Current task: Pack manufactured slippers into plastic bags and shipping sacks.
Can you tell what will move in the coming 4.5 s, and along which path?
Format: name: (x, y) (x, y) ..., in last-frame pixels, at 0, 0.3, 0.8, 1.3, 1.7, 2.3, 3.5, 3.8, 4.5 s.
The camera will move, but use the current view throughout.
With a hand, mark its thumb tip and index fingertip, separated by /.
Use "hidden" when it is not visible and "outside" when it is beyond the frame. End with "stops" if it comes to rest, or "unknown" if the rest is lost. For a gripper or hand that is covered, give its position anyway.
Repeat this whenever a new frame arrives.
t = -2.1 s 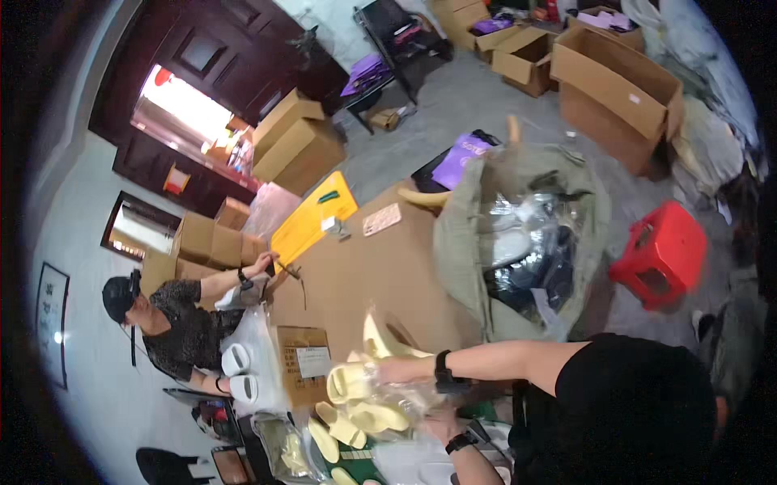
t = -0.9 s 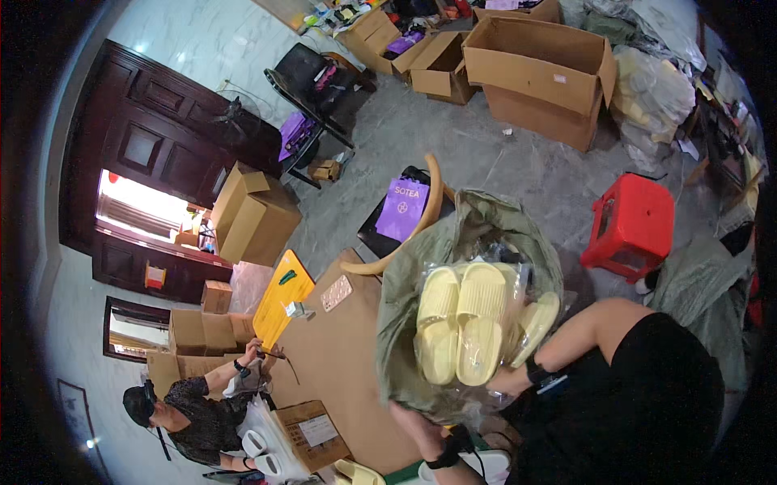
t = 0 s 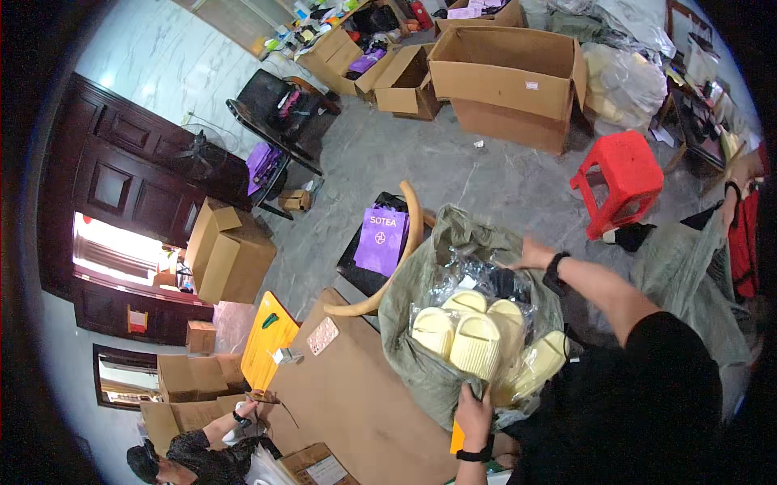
green woven sack with orange tag: (467, 313) (476, 336) (544, 352) (642, 330) (650, 328) (646, 314) (645, 285) (655, 265) (706, 225)
green woven sack: (686, 276) (686, 276) (686, 276) (686, 276) (686, 276) (524, 253) (522, 315) (549, 314) (505, 309)
left hand: (490, 387)/(467, 384) (415, 421)/(426, 429) (477, 394)/(469, 381) (645, 392)/(638, 391) (671, 335)/(657, 317) (460, 243)/(459, 238) (606, 333)/(607, 296) (570, 315)/(567, 282) (465, 308)/(458, 305)
right hand: (510, 254)/(523, 229) (542, 238)/(538, 241) (599, 308)/(593, 320) (647, 364)/(625, 366) (672, 331)/(668, 333) (691, 309)/(690, 315) (710, 282)/(711, 277) (706, 295)/(716, 284) (729, 302)/(732, 318)

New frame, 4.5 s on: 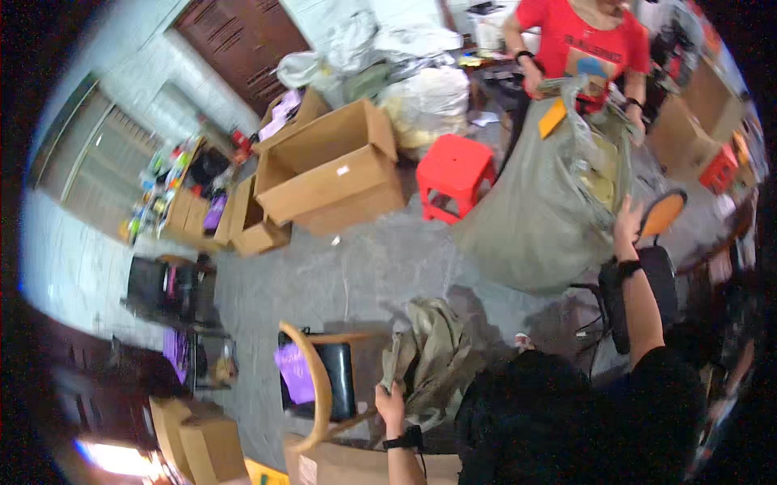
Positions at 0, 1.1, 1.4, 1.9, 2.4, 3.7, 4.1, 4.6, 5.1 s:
green woven sack: (431, 361) (387, 304) (392, 306) (362, 330) (334, 411) (298, 388) (310, 385) (304, 392) (333, 416)
red plastic stool: (455, 177) (461, 181) (475, 172) (471, 198) stops
left hand: (395, 383)/(389, 384) (362, 357)/(359, 358) (389, 369)/(381, 365) (392, 365)/(381, 362) (351, 429)/(340, 426) (312, 451)/(310, 451) (326, 449)/(335, 455) (335, 445)/(338, 432) (405, 369)/(405, 380)
right hand: (628, 196)/(642, 202) (477, 188)/(472, 194) (487, 172)/(479, 178) (403, 327)/(374, 337) (388, 384)/(356, 384) (293, 302)/(292, 300) (320, 292)/(324, 293) (323, 382)/(318, 383) (361, 379)/(338, 386)

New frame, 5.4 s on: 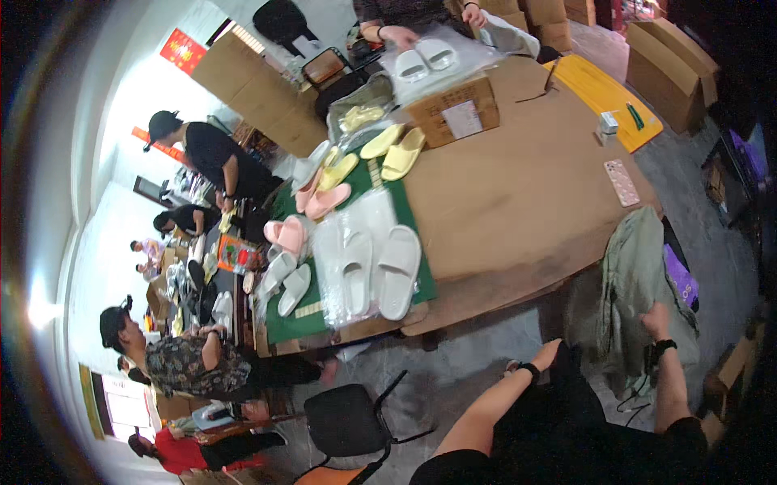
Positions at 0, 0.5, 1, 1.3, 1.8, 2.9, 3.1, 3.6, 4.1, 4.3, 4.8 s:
green woven sack: (641, 297) (610, 316) (616, 310) (616, 312) (617, 317) (610, 322) (610, 319) (611, 315) (590, 308) (599, 313) (585, 318)
left hand: (560, 342)/(564, 346) (538, 359)/(541, 344) (553, 353)/(559, 348) (526, 354)/(527, 349) (500, 378)/(508, 376) (521, 367)/(535, 365) (546, 378)/(570, 368) (514, 369)/(513, 359) (505, 353)/(510, 345) (503, 367)/(514, 353) (229, 353)/(228, 322)
right hand: (642, 317)/(651, 310) (609, 330)/(620, 322) (591, 339)/(602, 333) (592, 341)/(604, 334) (594, 341)/(613, 327) (521, 374)/(519, 366) (518, 389)/(515, 382) (536, 358)/(534, 348) (515, 377)/(513, 371) (566, 383)/(572, 377) (501, 322)/(507, 316)

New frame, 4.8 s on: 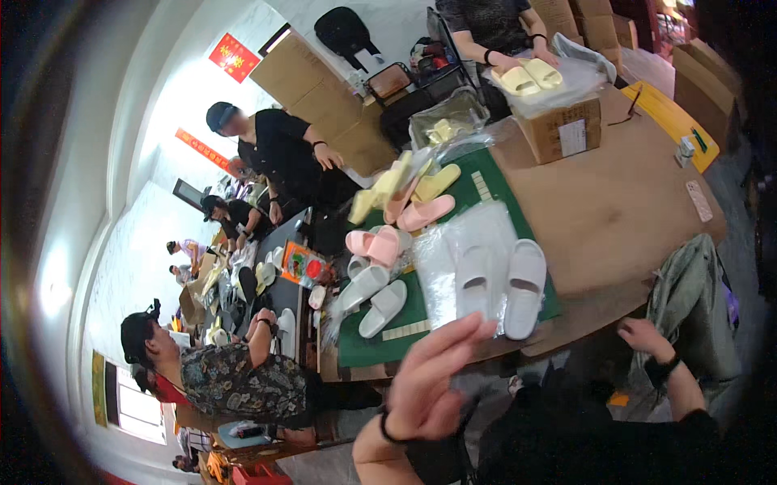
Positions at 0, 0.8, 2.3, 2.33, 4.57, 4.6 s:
pair of light grey slippers: (501, 287) (491, 289) (504, 337) stops
left hand: (462, 402)/(470, 352) (333, 418)/(323, 393) (472, 336)/(470, 313) (472, 331)/(467, 308) (471, 317)/(472, 308) (470, 318)/(472, 308)
right hand: (618, 334)/(620, 328) (485, 307)/(487, 286) (522, 334)/(523, 333) (521, 339)/(522, 339) stops

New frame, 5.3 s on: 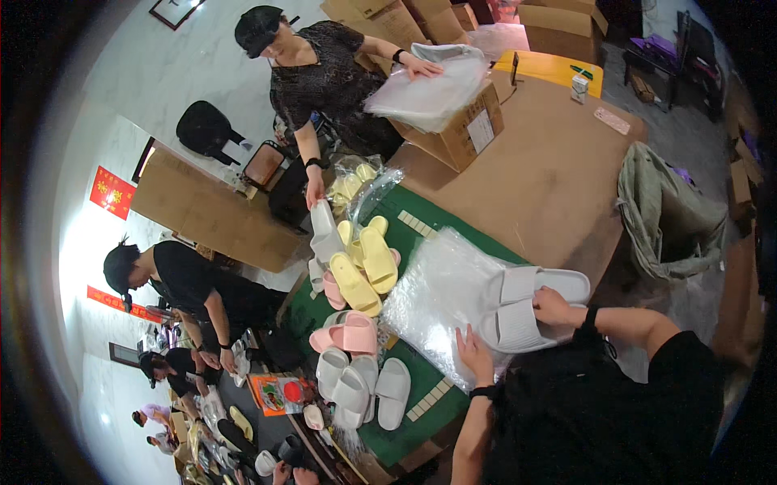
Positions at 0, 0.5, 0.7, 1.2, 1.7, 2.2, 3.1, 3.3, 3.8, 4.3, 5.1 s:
pair of light grey slippers: (532, 309) (500, 289) (504, 297) (501, 304) (501, 281) (503, 276) (521, 201) stops
clear plastic bag: (452, 301) (450, 296) (457, 302) (464, 301) (476, 295) (507, 282) (528, 207) stops
pair of black slippers: hidden hidden hidden hidden (330, 368) (330, 368) (330, 359) (342, 354) (362, 328) (375, 331) (454, 292)
left hand: (476, 335)/(471, 324) (508, 324)/(487, 314) (499, 324)/(454, 333) (505, 339)/(495, 329) (523, 339)/(525, 330) (524, 345)/(518, 323) (400, 345)/(376, 340) (393, 346)/(365, 331) (396, 333)/(389, 320) (430, 329)/(424, 333) (505, 362)/(500, 344)
right hand: (529, 313)/(533, 309) (515, 308)/(515, 302) (508, 311)/(508, 303) (501, 305)/(496, 298) (498, 287)/(495, 272) (498, 281)/(501, 263) (543, 274)/(546, 269) (508, 353)/(494, 342) (505, 360)/(490, 354) (500, 360)/(490, 355) (488, 297)/(484, 294)

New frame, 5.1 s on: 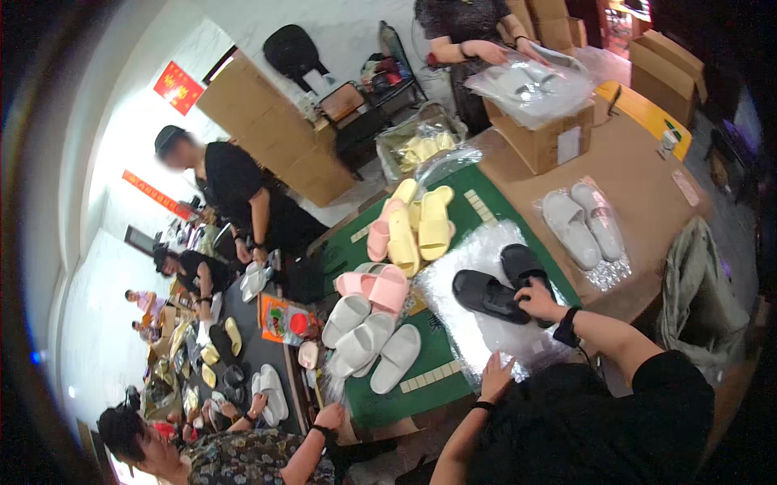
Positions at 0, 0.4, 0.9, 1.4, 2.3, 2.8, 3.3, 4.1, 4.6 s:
pair of black slippers: (507, 286) (483, 296) (472, 300) (531, 365) (529, 329) (512, 293) (503, 299) (461, 337) (471, 294)
clear plastic bag: (492, 309) (492, 309) (490, 317) (484, 300) (477, 309) (484, 308) (493, 304) (480, 315) (482, 281)
left hand: (509, 372)/(512, 354) (512, 370)/(514, 353) (514, 359)/(508, 344) (504, 351)/(505, 335) (512, 330)/(505, 313) (530, 338)/(535, 322) (531, 359)/(533, 346) (515, 347)/(524, 345) (509, 355)/(503, 344)
right hand: (520, 305)/(518, 301) (499, 299)/(496, 292) (492, 278)/(489, 267) (580, 327)/(574, 331) (543, 332)/(550, 323) (524, 303)/(532, 284) (509, 286)/(518, 275) (526, 353)/(502, 315) (537, 259)/(524, 250)

